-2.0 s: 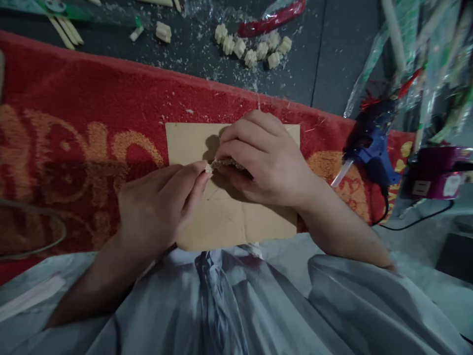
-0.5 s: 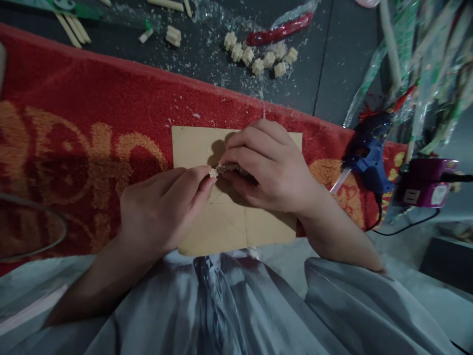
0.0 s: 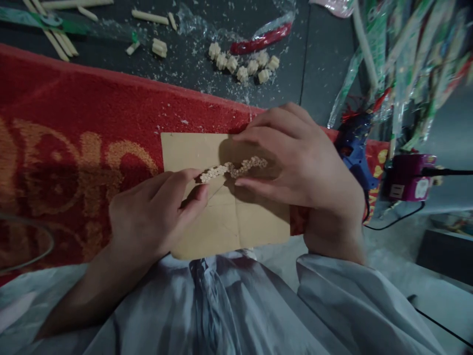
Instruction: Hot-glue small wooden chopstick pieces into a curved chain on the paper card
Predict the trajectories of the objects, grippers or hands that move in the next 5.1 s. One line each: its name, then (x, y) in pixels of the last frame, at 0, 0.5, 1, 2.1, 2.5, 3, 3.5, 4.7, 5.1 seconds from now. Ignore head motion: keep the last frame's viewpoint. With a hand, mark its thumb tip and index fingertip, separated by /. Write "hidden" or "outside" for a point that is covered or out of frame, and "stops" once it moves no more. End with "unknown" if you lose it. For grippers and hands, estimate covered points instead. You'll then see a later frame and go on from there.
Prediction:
chain of glued wooden pieces: (233, 171) (233, 171) (231, 171) (233, 170) (233, 170) (228, 165) (224, 163) stops
left hand: (197, 179)/(202, 178) (191, 182)/(193, 175) (196, 183)/(188, 177) (194, 179)/(198, 171) (199, 181)/(196, 170) (195, 177)/(188, 162) (196, 176)/(184, 163) (194, 175)/(190, 158) (195, 175)/(191, 160)
right hand: (233, 177)/(231, 144) (264, 162)/(252, 169) (260, 164)/(255, 167) (263, 169)/(255, 161) (240, 167)/(229, 159) (352, 91)/(305, 104) (322, 155)/(306, 149) (241, 156)/(237, 160) (238, 154)/(237, 165)

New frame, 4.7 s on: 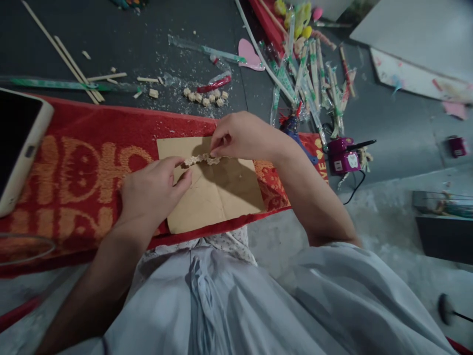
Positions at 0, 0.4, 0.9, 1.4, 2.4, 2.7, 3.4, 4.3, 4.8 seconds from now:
left hand: (184, 171)/(180, 162) (184, 171)/(181, 164) (184, 172)/(180, 164) (182, 172)/(181, 163) (180, 171)/(184, 167) (183, 171)/(184, 168) (182, 171)/(185, 167) (186, 170)/(186, 168) (178, 175)/(183, 176)
right hand: (215, 151)/(213, 155) (213, 150)/(213, 157) (238, 79)/(234, 92) unknown

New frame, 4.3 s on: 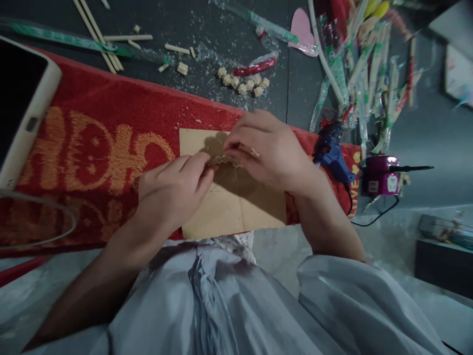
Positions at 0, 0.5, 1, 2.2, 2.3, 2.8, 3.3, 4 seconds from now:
chain of glued wooden pieces: (229, 159) (218, 159) (220, 155) (233, 158) (233, 159) (231, 159) (224, 158) (227, 158)
left hand: (206, 167)/(205, 163) (196, 171)/(201, 172) (204, 166)/(204, 162) (211, 166)/(205, 163) (210, 166)/(205, 163) (208, 165)/(199, 161) (203, 166)/(196, 160) (201, 165)/(198, 160)
right hand: (226, 146)/(223, 155) (210, 152)/(215, 163) (218, 147)/(219, 154) (261, 115)/(252, 124) (268, 108)/(262, 118) (253, 128)/(255, 138) (236, 146)/(235, 158) (307, 102)/(306, 114)

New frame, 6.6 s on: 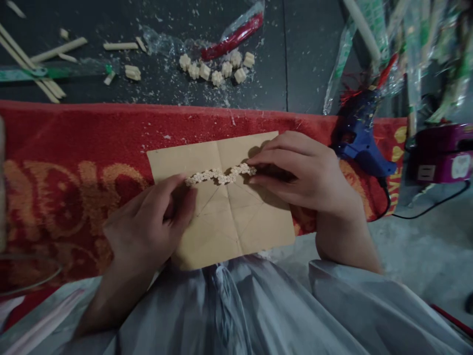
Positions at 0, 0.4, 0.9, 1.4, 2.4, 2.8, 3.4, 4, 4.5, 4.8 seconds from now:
left hand: (190, 190)/(184, 177) (189, 191)/(185, 177) (173, 194)/(176, 178) (164, 192)/(169, 174) (159, 186)/(168, 173) (161, 185)/(168, 170) (162, 183)/(169, 170) stops
right hand: (250, 176)/(242, 171) (250, 176)/(241, 169) (259, 172)/(249, 167) (292, 144)/(278, 145) (319, 130)/(294, 142) (319, 138)/(297, 149) (298, 132)/(288, 146) (295, 132)/(292, 149) (288, 132)/(295, 151) (286, 132)/(293, 151)

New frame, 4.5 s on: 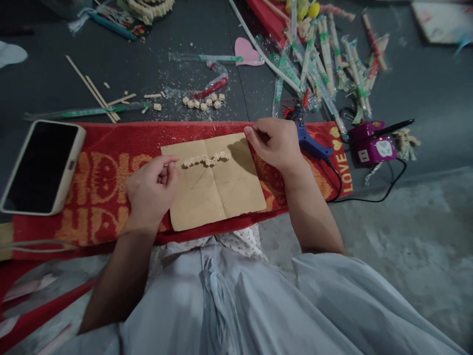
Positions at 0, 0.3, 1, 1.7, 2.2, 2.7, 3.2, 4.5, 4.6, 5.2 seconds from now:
left hand: (171, 166)/(177, 162) (171, 166)/(177, 162) (171, 166)/(178, 162) (172, 167)/(177, 162) (172, 166)/(178, 162) (172, 170)/(179, 163) (177, 173)/(187, 170) (174, 170)/(182, 171) stops
right hand: (244, 127)/(257, 143) (243, 127)/(256, 144) (227, 161)/(231, 156) (229, 160)/(230, 158) (228, 159)/(229, 155) (239, 136)/(250, 145) (246, 159)/(255, 169) (242, 156)/(253, 172) (237, 149)/(248, 162) (221, 101)/(220, 101)

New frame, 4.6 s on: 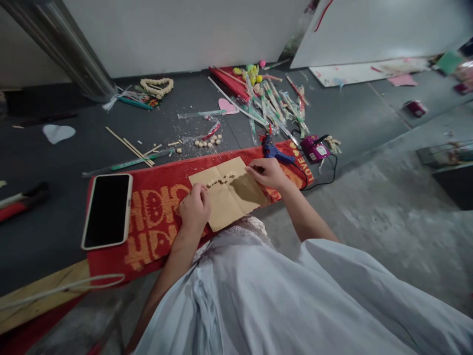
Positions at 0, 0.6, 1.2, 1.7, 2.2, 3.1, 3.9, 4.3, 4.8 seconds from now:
small wooden chopstick cluster piece: (220, 137) (217, 137) (243, 160) (243, 152) (238, 141) (228, 153) (227, 154) (240, 154) (242, 173)
left hand: (200, 191)/(204, 191) (201, 191)/(204, 189) (224, 179)/(223, 168) (244, 154)/(243, 158) (187, 128)/(190, 132) (232, 153)/(228, 155) (225, 155)/(224, 154) (237, 156)/(237, 155) (229, 171)/(229, 168)
right hand: (243, 168)/(250, 175) (217, 138)/(217, 138) (243, 162)/(239, 158) (248, 156)/(237, 150) (240, 143)/(232, 142) (229, 153)/(221, 151) (230, 155)/(223, 147) (240, 155)/(236, 156) (243, 176)/(241, 176)

